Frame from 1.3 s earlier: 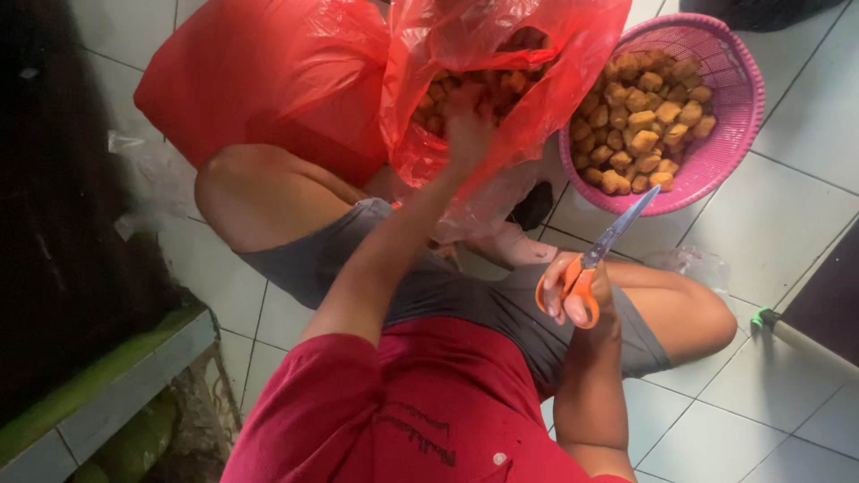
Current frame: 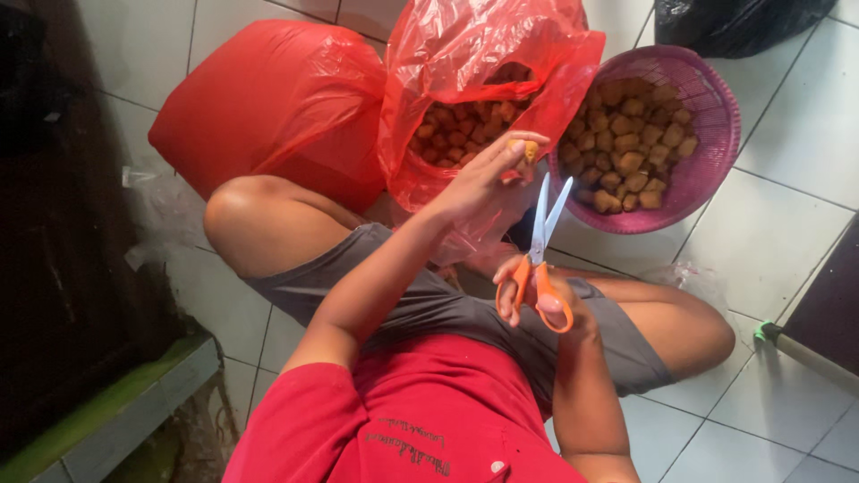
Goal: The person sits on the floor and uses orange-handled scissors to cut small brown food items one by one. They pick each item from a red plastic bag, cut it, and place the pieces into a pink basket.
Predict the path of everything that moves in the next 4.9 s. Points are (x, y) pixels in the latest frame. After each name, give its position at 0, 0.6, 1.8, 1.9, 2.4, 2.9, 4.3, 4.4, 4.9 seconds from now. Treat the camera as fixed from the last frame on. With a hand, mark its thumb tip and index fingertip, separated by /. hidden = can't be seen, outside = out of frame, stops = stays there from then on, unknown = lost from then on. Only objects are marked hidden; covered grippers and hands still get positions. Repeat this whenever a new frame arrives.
orange-handled scissors: (537, 255) (549, 259) (570, 266) (568, 265) (551, 260) (538, 252) (539, 264) (537, 265) (524, 256)
brown fried tofu cube: (530, 149) (559, 221) hidden hidden hidden hidden hidden hidden hidden
brown fried tofu cube: hidden hidden hidden hidden hidden (500, 126) (559, 210) (554, 209) (519, 176)
left hand: (522, 151)/(543, 152) (555, 222)/(563, 217) (526, 143)/(532, 136) (473, 124)/(465, 109) (431, 132)/(428, 115) (501, 128)/(503, 122) (562, 232)/(565, 211) (565, 225)/(559, 196) (519, 170)/(523, 168)
right hand: (550, 300)/(503, 280) (551, 314)/(514, 284) (562, 321)/(539, 293) (556, 320)/(537, 293) (538, 310)/(525, 290) (543, 301)/(505, 279) (522, 271)/(516, 277) (519, 275)/(516, 275) (514, 287)/(507, 283)

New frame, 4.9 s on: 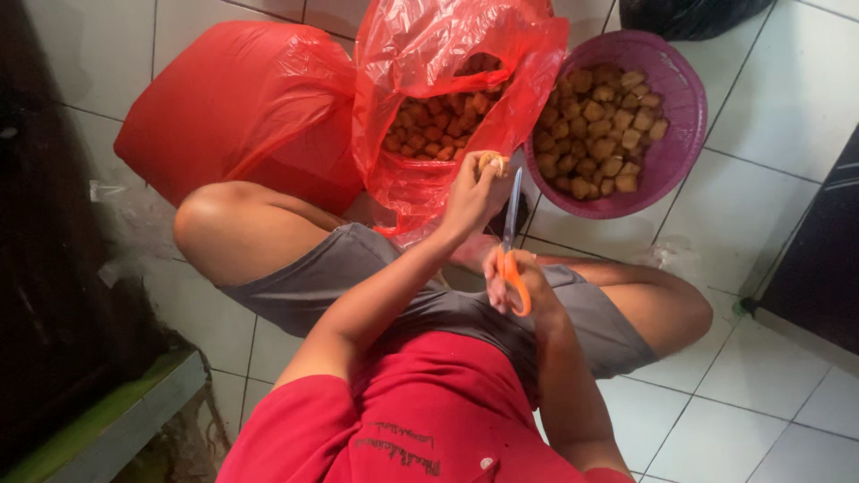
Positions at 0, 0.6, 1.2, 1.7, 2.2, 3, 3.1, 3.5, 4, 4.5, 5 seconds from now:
orange-handled scissors: (507, 247) (551, 247) (531, 243) (509, 250) (527, 263) (515, 257) (512, 255) (516, 238) (519, 254) (541, 244) (536, 246)
brown fried tofu cube: hidden hidden hidden (501, 141) (540, 201) (534, 194) (529, 190) (533, 187) (554, 142) hidden hidden
left hand: (498, 160)/(502, 157) (454, 137)/(450, 126) (456, 152)/(452, 137) (487, 137)/(508, 124) (534, 204)/(552, 180) (537, 215)/(536, 182) (536, 206)/(533, 180) (503, 182)/(533, 172) (542, 144)/(541, 121) (447, 134)/(443, 114) (461, 137)/(453, 132)
right hand: (498, 280)/(492, 276) (538, 301)/(527, 280) (517, 289)/(511, 275) (522, 297)/(485, 283) (543, 286)/(493, 294) (493, 273)/(491, 269) (495, 274)/(492, 269) (514, 250)/(496, 263) (494, 297)/(495, 283) (515, 294)/(517, 277) (511, 295)/(512, 279)

